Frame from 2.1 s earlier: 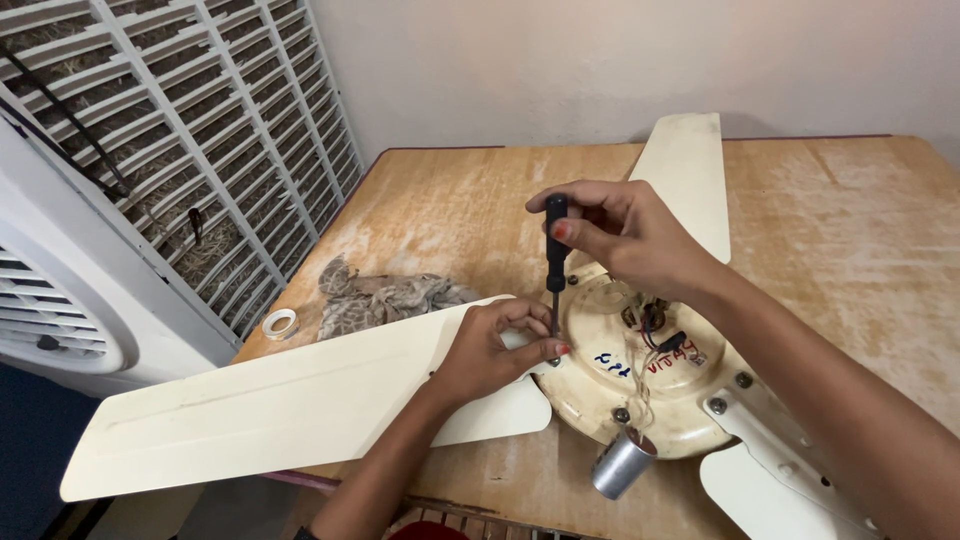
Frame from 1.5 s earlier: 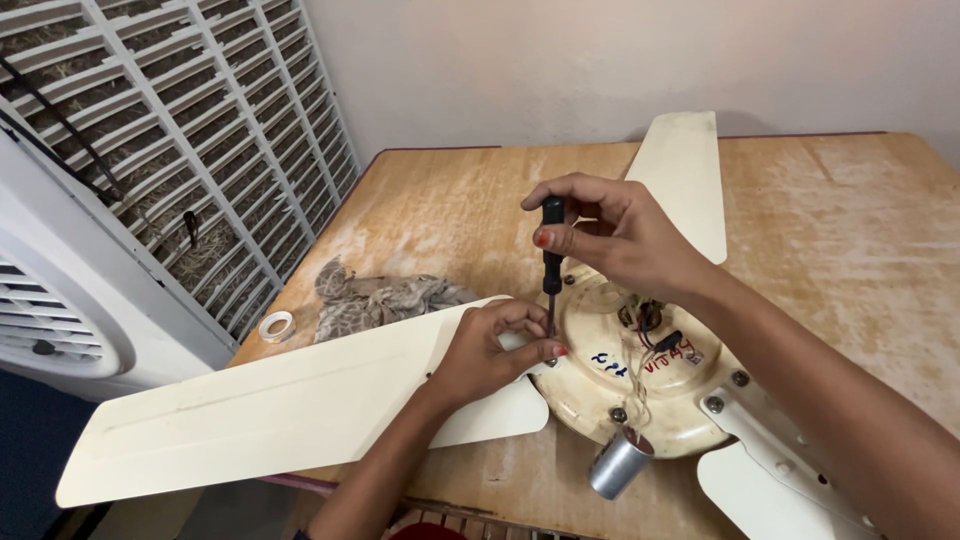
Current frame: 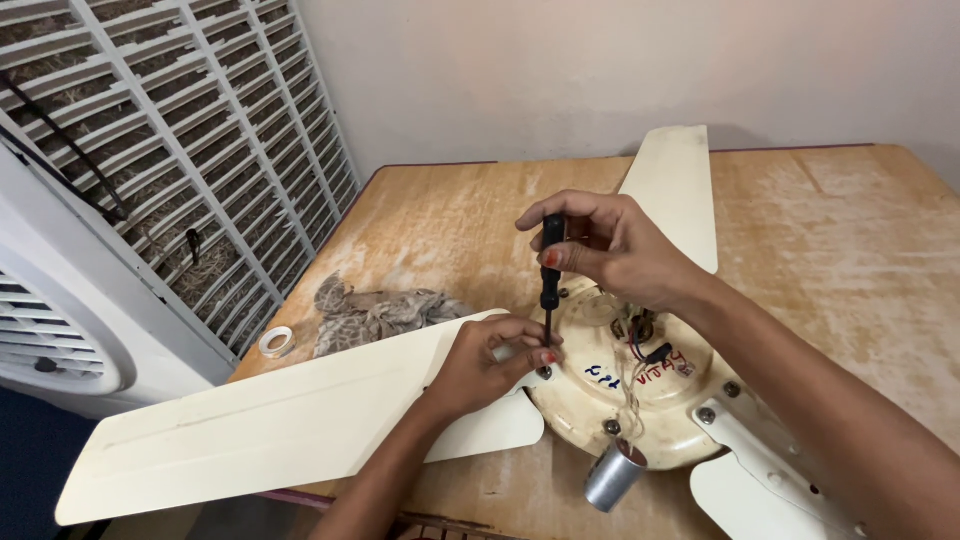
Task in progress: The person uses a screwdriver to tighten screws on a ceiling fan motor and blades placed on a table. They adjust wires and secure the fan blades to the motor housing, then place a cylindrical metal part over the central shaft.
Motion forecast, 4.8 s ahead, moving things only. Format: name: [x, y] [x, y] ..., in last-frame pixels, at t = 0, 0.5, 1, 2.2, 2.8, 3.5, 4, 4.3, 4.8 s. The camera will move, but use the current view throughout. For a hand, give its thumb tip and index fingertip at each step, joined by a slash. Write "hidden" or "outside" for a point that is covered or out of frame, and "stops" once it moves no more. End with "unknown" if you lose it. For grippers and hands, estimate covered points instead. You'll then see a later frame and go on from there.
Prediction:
black-handled screwdriver: [550, 280] [547, 280] [548, 278] [548, 279] [541, 280] [546, 281] [548, 280] [543, 282] [557, 256]
left hand: [550, 359]/[555, 346] [550, 357]/[550, 347] [552, 357]/[551, 344] [553, 363]/[552, 347] [553, 365]/[551, 351] [552, 365]/[552, 352] [553, 363]/[555, 351] [553, 359]/[549, 348] [543, 331]/[549, 328]
right hand: [543, 259]/[522, 230] [545, 253]/[533, 226] [543, 257]/[525, 239] [546, 252]/[518, 222] [532, 254]/[517, 227] [542, 260]/[523, 248] [548, 257]/[516, 233] [534, 271]/[516, 250] [551, 243]/[541, 223]

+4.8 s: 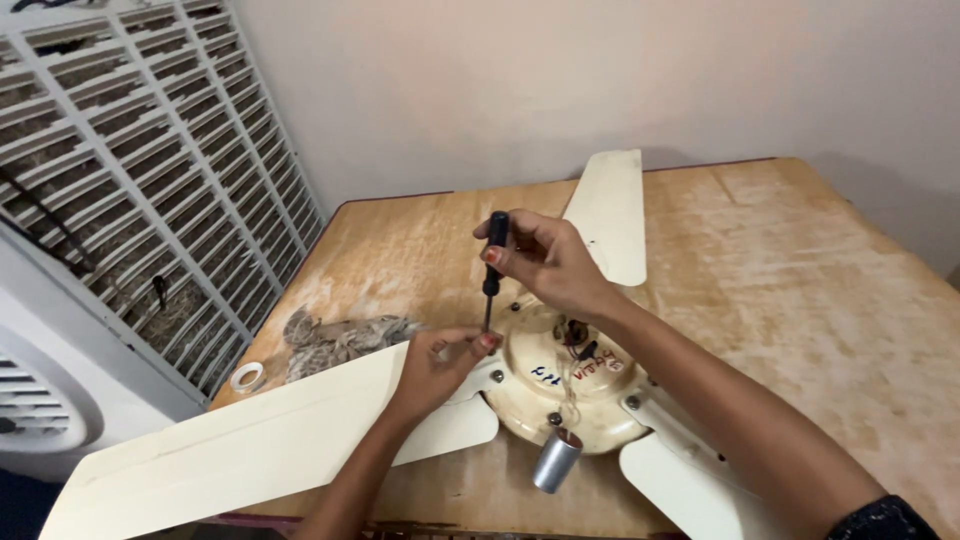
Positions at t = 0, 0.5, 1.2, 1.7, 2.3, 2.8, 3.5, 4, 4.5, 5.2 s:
black-handled screwdriver: [494, 270] [601, 189] [598, 218] [602, 216] [596, 218] stops
left hand: [493, 339]/[500, 336] [560, 233]/[564, 228] [595, 251]/[599, 247] [596, 250]/[603, 245] [592, 252]/[598, 253] [586, 255]/[597, 257] [595, 252]/[602, 252] [588, 261]/[600, 260] [591, 262]/[594, 256] [592, 263]/[590, 258]
right hand: [486, 259]/[478, 242] [609, 160]/[613, 154] [599, 195]/[604, 179] [607, 194]/[604, 174] [606, 199]/[600, 183] [608, 231]/[587, 169] [613, 176]/[598, 163] [605, 172]/[592, 157] [621, 172]/[604, 162] [600, 190]/[590, 168]

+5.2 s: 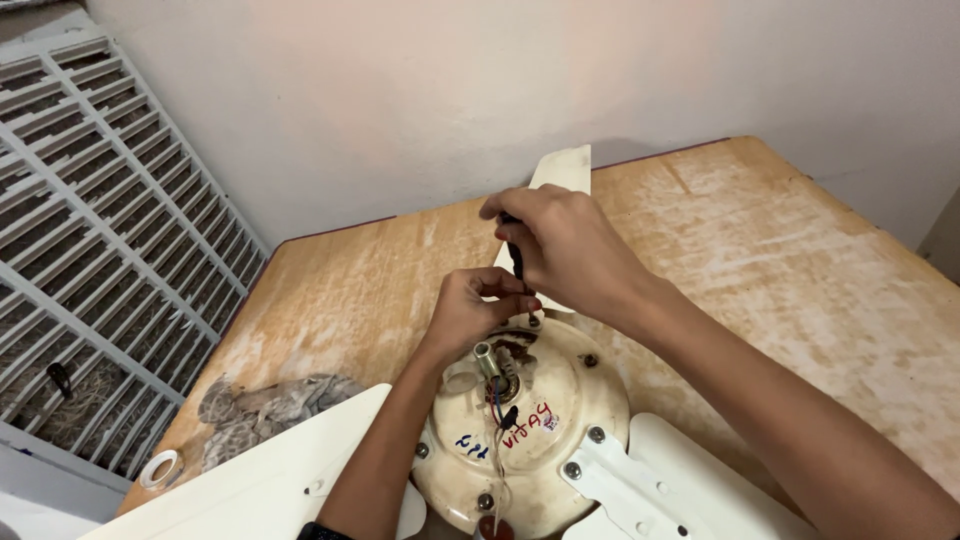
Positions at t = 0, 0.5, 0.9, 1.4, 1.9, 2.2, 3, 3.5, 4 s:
black-handled screwdriver: [518, 261] [506, 249] [496, 258] [497, 256] [484, 269] stops
left hand: [529, 302]/[528, 296] [519, 288]/[510, 286] [507, 292]/[492, 298] [509, 294]/[492, 300] [501, 300]/[487, 302] [487, 286]/[497, 278] [492, 288]/[502, 283] stops
right hand: [508, 234]/[492, 211] [498, 214]/[489, 190] [500, 221]/[489, 197] [510, 232]/[487, 198] [482, 247]/[452, 204] [494, 246]/[455, 201] [486, 242]/[458, 204] [482, 245]/[466, 204] [480, 246]/[462, 202]

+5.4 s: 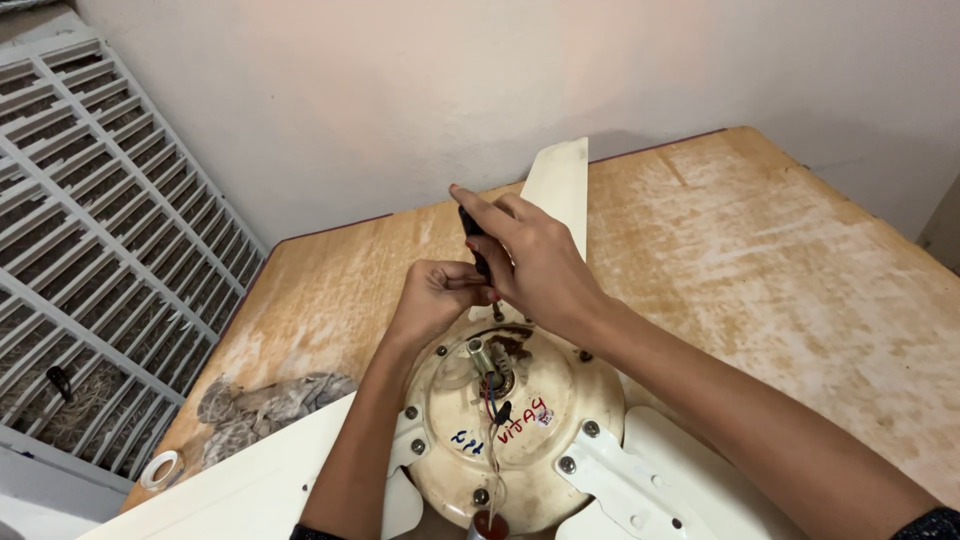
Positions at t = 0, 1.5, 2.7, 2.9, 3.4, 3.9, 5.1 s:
right hand: [477, 244]/[453, 187] [476, 245]/[460, 204] [494, 264]/[464, 210] [475, 245]/[457, 199] [476, 249]/[449, 199] [487, 247]/[453, 202] [475, 265]/[464, 189]

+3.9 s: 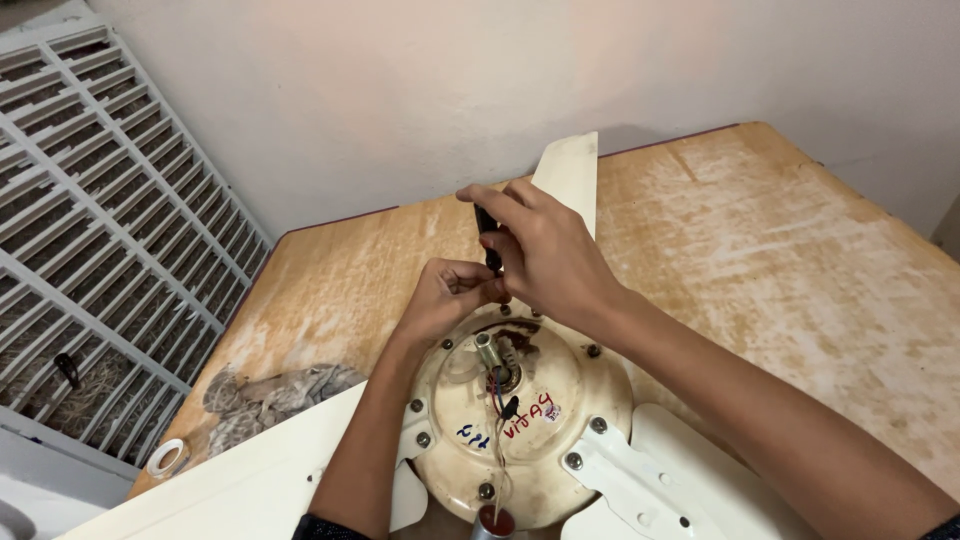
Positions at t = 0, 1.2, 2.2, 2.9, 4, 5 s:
black-handled screwdriver: [492, 253] [499, 245] [627, 256] [631, 315] [636, 374] [628, 385]
silver cylindrical capacitor: [492, 525] [492, 525] [492, 525] outside [427, 493] [427, 493]
left hand: [504, 288]/[507, 289] [505, 280]/[507, 286] [511, 336]/[483, 313] [507, 371]/[512, 339] [502, 393]/[503, 327] [502, 380]/[495, 328]
right hand: [499, 239]/[466, 192] [485, 257]/[476, 179] [624, 254]/[673, 247] [633, 311]/[663, 309] [644, 373]/[671, 381] [640, 383]/[665, 389]

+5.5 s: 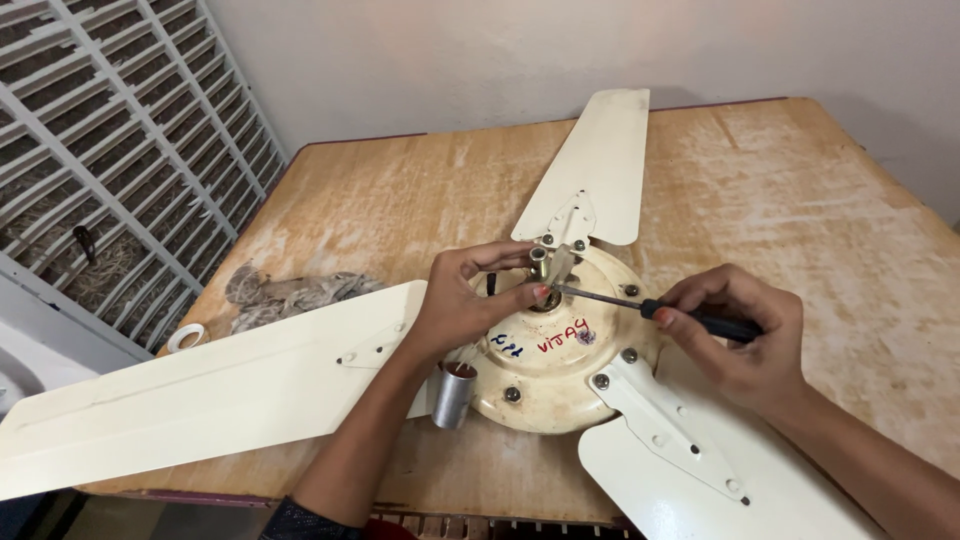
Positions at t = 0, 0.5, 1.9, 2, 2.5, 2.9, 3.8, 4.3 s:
black-handled screwdriver: [660, 310] [646, 311] [746, 246] [746, 259] [724, 293] [718, 290] [708, 303] [708, 303]
left hand: [543, 296]/[537, 245] [545, 293]/[537, 245] [542, 284]/[545, 240] [540, 281]/[544, 239] [532, 276]/[545, 236] [514, 256]/[543, 242] [474, 219]/[533, 238] [474, 218]/[537, 244]
right hand: [663, 316]/[678, 310] [655, 336]/[640, 310] [737, 248]/[738, 241] [736, 267]/[742, 266] [712, 292]/[728, 297] [702, 284]/[729, 288] [473, 390]/[438, 380] [465, 394]/[428, 376]

